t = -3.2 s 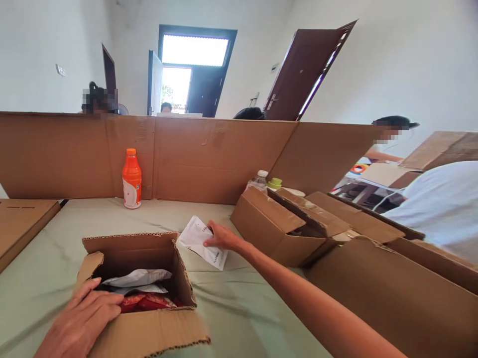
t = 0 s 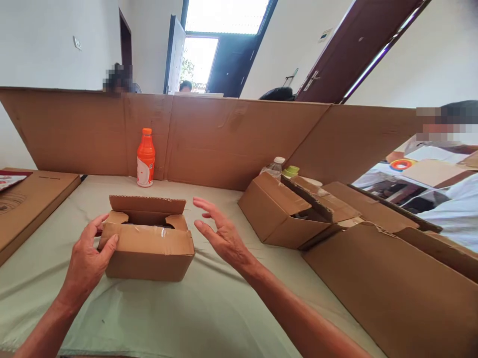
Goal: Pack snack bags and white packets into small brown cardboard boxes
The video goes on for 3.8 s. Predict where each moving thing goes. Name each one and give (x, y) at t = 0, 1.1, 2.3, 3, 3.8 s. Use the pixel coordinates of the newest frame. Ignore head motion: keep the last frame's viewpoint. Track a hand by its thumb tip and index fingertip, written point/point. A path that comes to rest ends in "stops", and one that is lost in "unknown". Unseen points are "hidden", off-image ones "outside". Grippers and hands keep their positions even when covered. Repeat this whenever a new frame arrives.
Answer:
small brown cardboard box: (148, 242) (144, 242) (329, 259) (356, 277) (356, 277)
left hand: (113, 234)/(107, 216) (110, 233)/(116, 224) (161, 274)/(168, 264) (150, 310)/(156, 290) (149, 310)/(155, 291)
right hand: (194, 219)/(188, 202) (170, 263)/(160, 225) (362, 282)/(382, 273) (203, 305)/(197, 285) (206, 306)/(198, 287)

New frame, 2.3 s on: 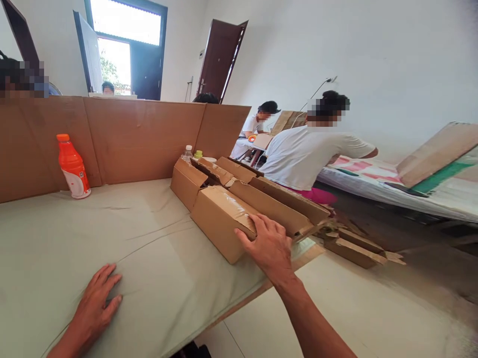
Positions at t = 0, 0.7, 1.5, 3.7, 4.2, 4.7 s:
small brown cardboard box: (224, 221) (236, 227) (236, 227) (227, 223) (198, 237) (132, 292)
left hand: (115, 294)/(121, 279) (105, 342)/(110, 315) (104, 343)/(110, 316) unknown
right hand: (240, 229)/(247, 219) (157, 302)/(150, 285) (160, 301)/(151, 287) (242, 223)/(242, 208) (202, 251)/(191, 246) (183, 289)/(173, 266)

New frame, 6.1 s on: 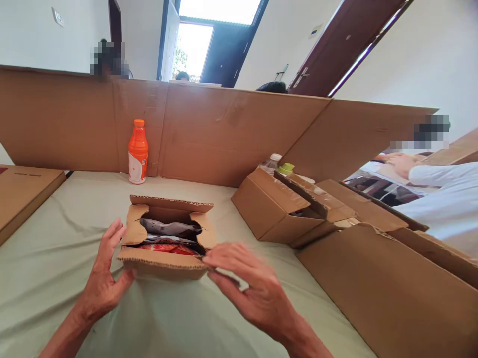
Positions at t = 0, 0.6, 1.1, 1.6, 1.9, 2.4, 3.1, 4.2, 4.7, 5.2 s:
small brown cardboard box: (166, 239) (171, 248) (169, 243) (161, 250) (162, 261) (167, 264) (152, 262) (148, 265) (128, 247) (239, 266)
white packet with brown squares: (168, 240) (168, 240) (159, 230) (269, 165) (208, 220) (171, 174) stops
white packet with brown squares: (170, 229) (160, 230) (161, 222) (271, 162) (210, 220) (175, 174) stops
red snack bag: (170, 250) (170, 250) (170, 250) (170, 250) (170, 250) (170, 250) (163, 211) (157, 185) stops
left hand: (132, 263)/(128, 231) (133, 263)/(140, 253) (130, 260)/(139, 254) (114, 272)/(124, 268) (108, 284)/(119, 276) (113, 281)/(121, 274) (103, 295)/(113, 289) (94, 294)/(75, 265) unknown
right hand: (210, 269)/(199, 262) (175, 238)/(163, 232) (176, 223)/(171, 225) (286, 170)/(291, 171) (211, 206)/(211, 207) (173, 209)/(171, 213) (178, 219)/(169, 221) (195, 231)/(193, 235) (197, 298)/(187, 254) (325, 349)/(299, 294)

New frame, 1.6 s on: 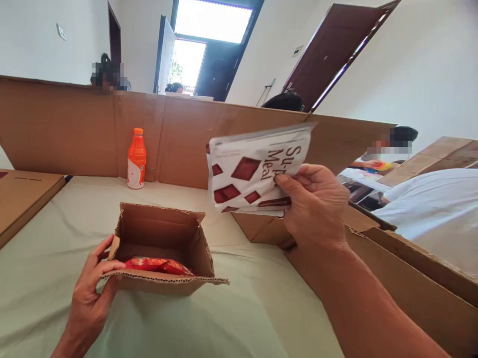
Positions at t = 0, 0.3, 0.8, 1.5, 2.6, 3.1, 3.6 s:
small brown cardboard box: (161, 251) (162, 264) (168, 266) (152, 261) (146, 268) (123, 248) (223, 265)
white packet with brown squares: (258, 171) (204, 223) (169, 178) stops
white packet with brown squares: (260, 169) (206, 224) (172, 178) stops
red snack bag: (158, 266) (158, 266) (158, 266) (162, 213) (159, 190) stops
left hand: (117, 269)/(126, 266) (112, 280)/(122, 272) (116, 278)/(124, 271) (107, 290)/(117, 284) (98, 291)/(81, 262) unknown
right hand: (272, 176)/(276, 177) (207, 209)/(207, 210) (172, 210)/(171, 214) (177, 218)/(169, 220) (192, 233)/(190, 237) (194, 295)/(184, 255) (311, 339)/(288, 291)

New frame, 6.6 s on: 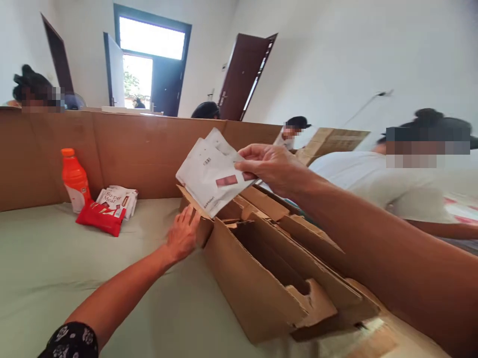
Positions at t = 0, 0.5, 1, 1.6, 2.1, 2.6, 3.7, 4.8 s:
small brown cardboard box: (261, 278) (261, 278) (261, 278) (261, 278) (261, 278) (261, 278) (261, 278) (242, 269)
bunch of white packets: (214, 173) (111, 206) (91, 218) stops
red snack bag with picture: hidden hidden hidden (202, 188) (166, 206) (116, 194) stops
left hand: (196, 233)/(200, 215) (113, 296)/(123, 279) (151, 254)/(159, 241) (188, 258)/(196, 238) (117, 284)/(123, 272) (124, 284)/(123, 277) (188, 261)/(198, 243) (305, 272)/(304, 272)
right hand: (231, 162)/(233, 162) (122, 193)/(120, 193) (204, 194)/(206, 192) (208, 196)/(212, 195) (165, 197)/(168, 206) unknown

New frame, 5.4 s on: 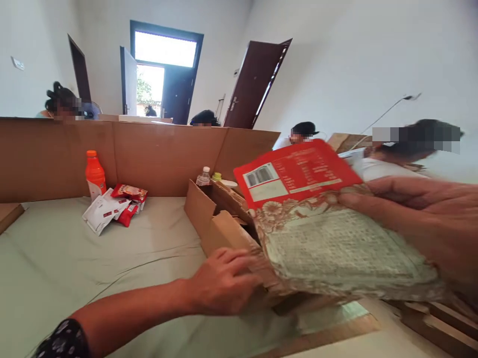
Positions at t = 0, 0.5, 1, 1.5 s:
small brown cardboard box: (232, 244) (235, 257) stops
red and beige snack bag bunch: (329, 224) (161, 230) (125, 212) (125, 212)
left hand: (243, 285)/(254, 280) (107, 278)/(116, 276) (138, 272)/(144, 271) (177, 243)/(181, 241)
right hand: (334, 198)/(330, 202) (150, 207)/(153, 210) (232, 183)/(228, 183) unknown

